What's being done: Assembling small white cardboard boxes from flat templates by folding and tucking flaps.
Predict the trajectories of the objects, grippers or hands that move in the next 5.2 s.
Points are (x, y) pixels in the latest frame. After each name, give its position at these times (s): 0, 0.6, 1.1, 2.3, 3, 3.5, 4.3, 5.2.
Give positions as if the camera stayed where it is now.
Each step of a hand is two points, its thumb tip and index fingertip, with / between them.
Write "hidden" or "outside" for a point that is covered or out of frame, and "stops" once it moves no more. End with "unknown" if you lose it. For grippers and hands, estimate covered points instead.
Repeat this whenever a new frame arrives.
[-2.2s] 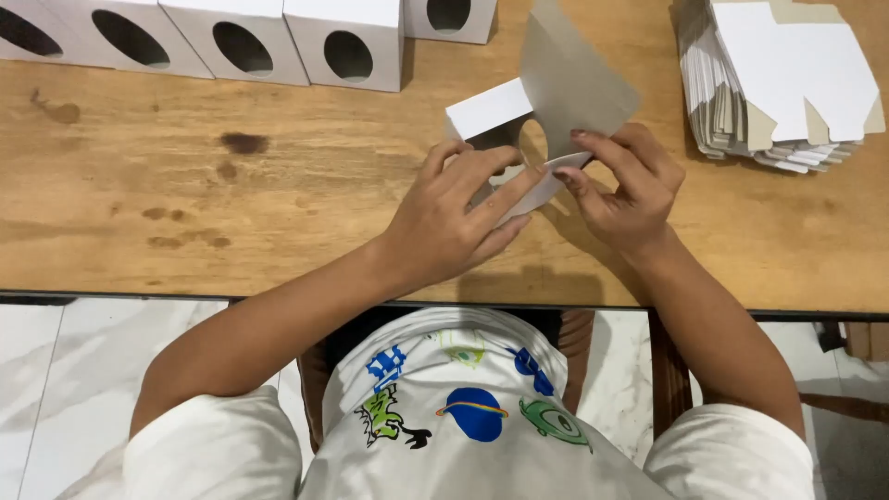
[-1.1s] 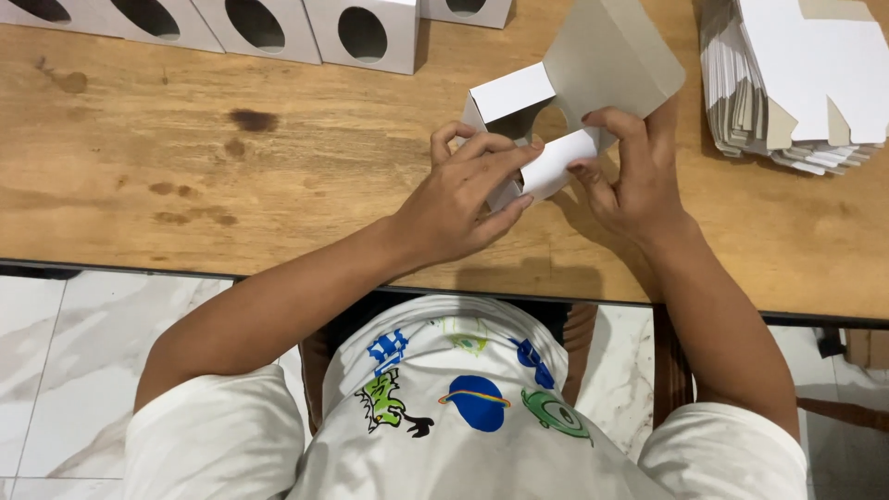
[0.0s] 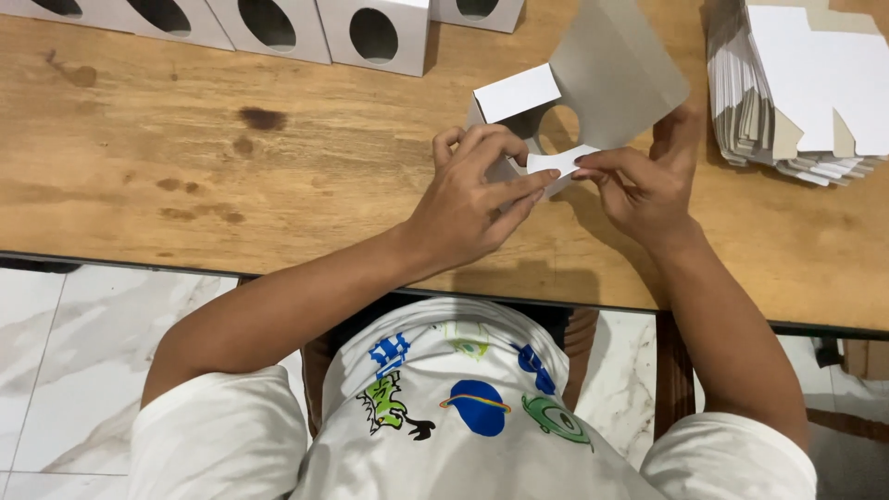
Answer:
white cardboard box with oval window: (539, 131) (539, 129) (548, 145) (548, 218) (529, 167) (532, 177) (533, 155) (537, 135)
left hand: (539, 191)/(555, 180) (541, 188)/(553, 183) (509, 156)/(508, 109) (521, 185)/(538, 173) (535, 208)/(541, 181) (510, 154)/(529, 152) (524, 197)/(533, 156) (517, 207)/(526, 158)
right hand: (577, 152)/(580, 158) (582, 161)/(598, 149) (614, 129)/(630, 128) (580, 227)/(584, 193) (546, 192)/(549, 184) (596, 157)/(586, 161) (554, 169)/(542, 156) (631, 121)/(598, 119)

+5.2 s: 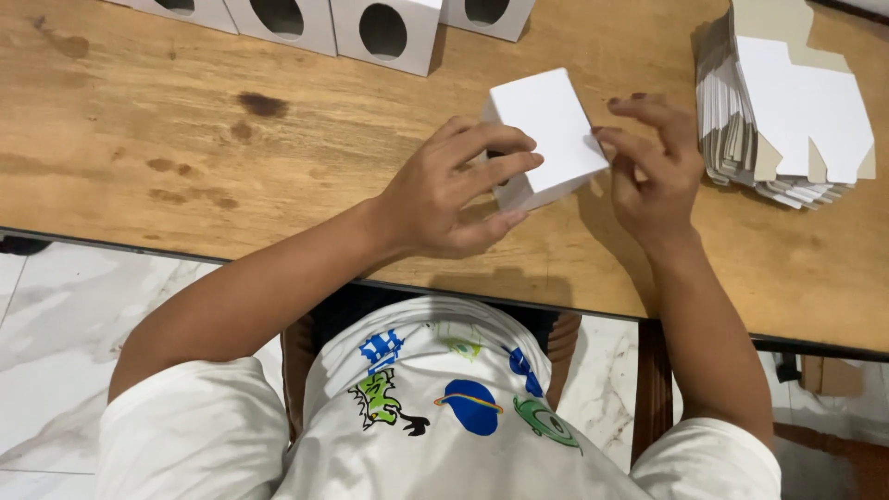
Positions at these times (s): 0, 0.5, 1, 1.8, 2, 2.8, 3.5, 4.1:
white cardboard box with oval window: (542, 142) (530, 131) (533, 123) (482, 34) (484, 31) stops
white cardboard box template with oval window: (802, 103) (802, 103) (802, 103) (802, 103) (802, 103) (802, 103) (825, 102) outside
left hand: (521, 209)/(535, 162) (503, 146)/(514, 137) (503, 140)/(509, 124) (455, 153)/(460, 65) (456, 155)/(459, 70) (647, 240)/(693, 208) (657, 235)/(678, 211) (678, 158)/(672, 88)
right hand: (631, 135)/(601, 131) (595, 152)/(571, 137) (570, 153)/(567, 130) (524, 34)/(518, 6) (523, 33)/(521, 5) (748, 114)/(772, 87) (779, 112)/(769, 130) outside

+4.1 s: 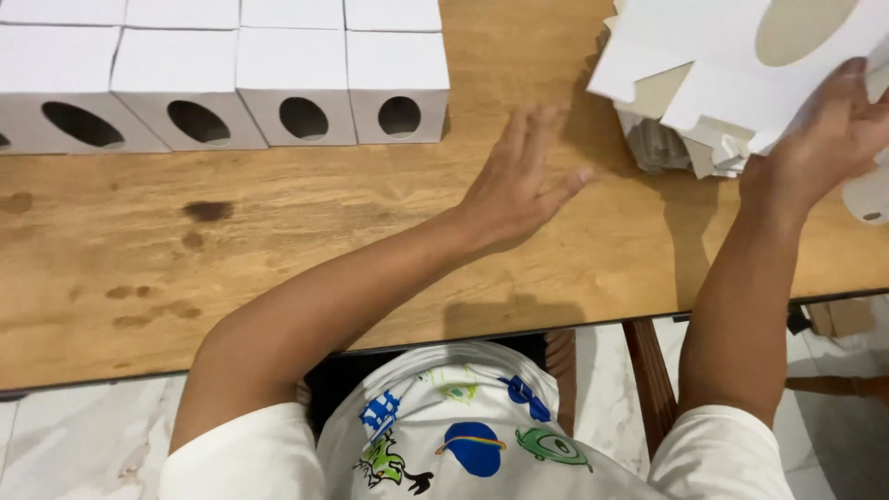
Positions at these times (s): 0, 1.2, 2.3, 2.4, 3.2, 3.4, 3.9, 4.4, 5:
white cardboard box template with oval window: (757, 49) (492, 248) (507, 232) (516, 237) (518, 218) (524, 217) (518, 225) (512, 212) (511, 218)
left hand: (589, 171)/(569, 110) (451, 195)/(456, 159) (447, 219)/(478, 215) (449, 222)/(481, 219) (461, 215)/(470, 202) (459, 216)/(480, 197) (484, 249)/(485, 206) (478, 239)/(499, 216) (483, 228)/(472, 200)
right hand: (856, 70)/(877, 51) (505, 266)/(490, 176) (506, 227)/(483, 205) (506, 225)/(472, 212) (535, 185)/(509, 152) (536, 173)/(521, 149) (525, 189)/(511, 171) (495, 229)/(492, 200) (494, 207)/(492, 205)

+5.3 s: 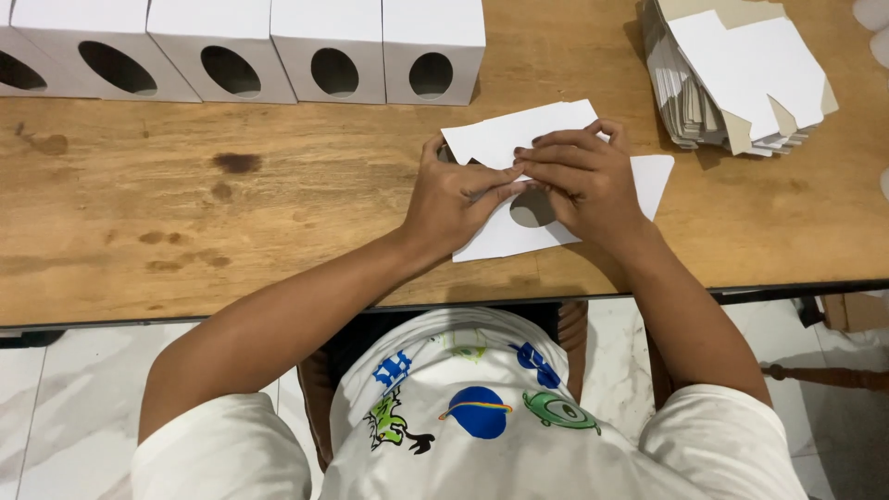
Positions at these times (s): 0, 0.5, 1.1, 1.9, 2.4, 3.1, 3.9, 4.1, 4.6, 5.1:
white cardboard box template with oval window: (547, 178) (542, 183) (533, 172) (553, 157) (552, 187) (531, 170) (554, 146) (547, 156) (543, 142) (556, 142)
left hand: (520, 187)/(520, 179) (516, 185)/(521, 177) (512, 173)/(512, 166) (468, 145)/(473, 91) (528, 230)/(532, 202) (515, 193)/(509, 194) (510, 216)/(542, 215) (510, 210)/(526, 222) (482, 192)/(504, 209) (522, 220)/(519, 204)
right hand: (524, 174)/(517, 170) (540, 168)/(548, 168) (568, 146)/(578, 152) (540, 185)/(547, 190) (558, 194)/(564, 184) (549, 177)/(561, 173) (555, 194)/(559, 154) (549, 195)/(550, 182) (595, 138)/(601, 144) (601, 163)/(594, 153)

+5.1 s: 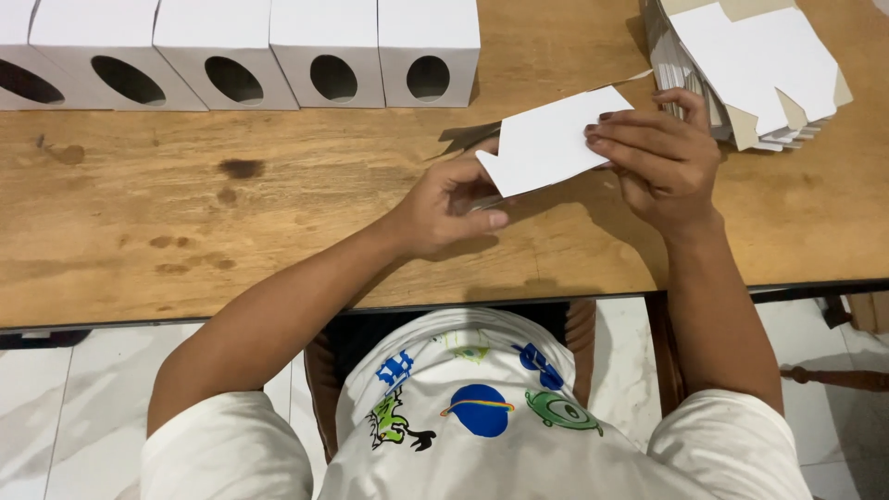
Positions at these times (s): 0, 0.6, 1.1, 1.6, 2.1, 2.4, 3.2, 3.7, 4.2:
white cardboard box template with oval window: (549, 143) (545, 159) (531, 142) (530, 147) (551, 142) (558, 178) (567, 163) (582, 166) (550, 185)
left hand: (516, 221)/(514, 206) (521, 235)/(491, 244) (507, 218)/(471, 232) (507, 225)/(471, 238) (467, 155)/(490, 167) (502, 204)/(514, 200) (510, 209)/(534, 189) (468, 209)/(456, 174) (494, 286)/(500, 138)
right hand: (596, 163)/(588, 152) (554, 201)/(560, 196) (575, 167)/(583, 160) (579, 166)/(582, 160) (580, 165)/(585, 176) (571, 185)/(580, 134) (536, 240)/(572, 134) (583, 235)/(660, 150) (557, 258)/(608, 202)

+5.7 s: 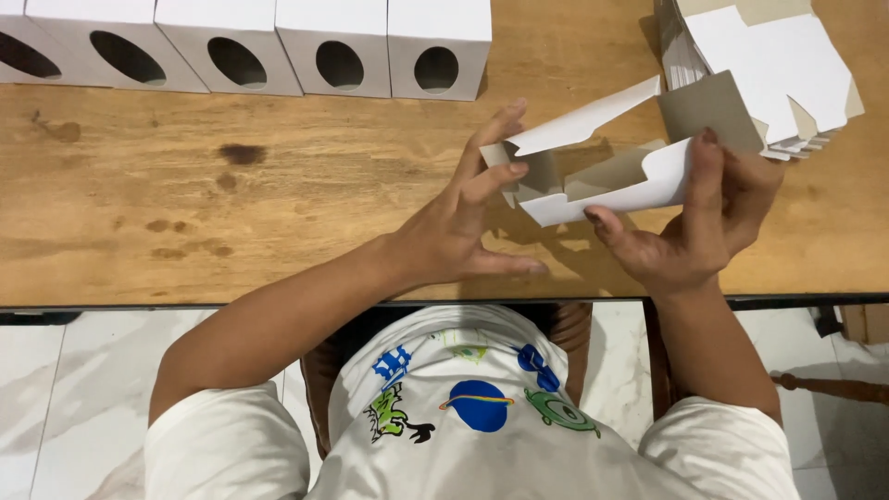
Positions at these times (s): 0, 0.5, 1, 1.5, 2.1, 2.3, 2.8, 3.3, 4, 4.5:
white cardboard box template with oval window: (611, 156) (590, 163) (574, 136) (566, 140) (562, 136) (556, 132) (555, 140) (554, 146) (570, 144) (570, 135)
left hand: (546, 269)/(529, 172) (523, 224)/(482, 208) (501, 208)/(502, 213) (539, 233)/(525, 185) (524, 201)/(516, 171) (512, 188)/(513, 169) (523, 201)/(502, 201) (527, 208)/(512, 211) (502, 180)/(492, 168) (504, 175)/(468, 153)
right hand: (593, 207)/(708, 141) (604, 203)/(609, 161) (585, 171)/(577, 137) (579, 159)/(571, 115) (553, 181)/(575, 142) (557, 181)/(567, 159) (548, 189)/(543, 189) (532, 195)/(540, 199) (672, 213)/(663, 184) (582, 236)/(650, 148)

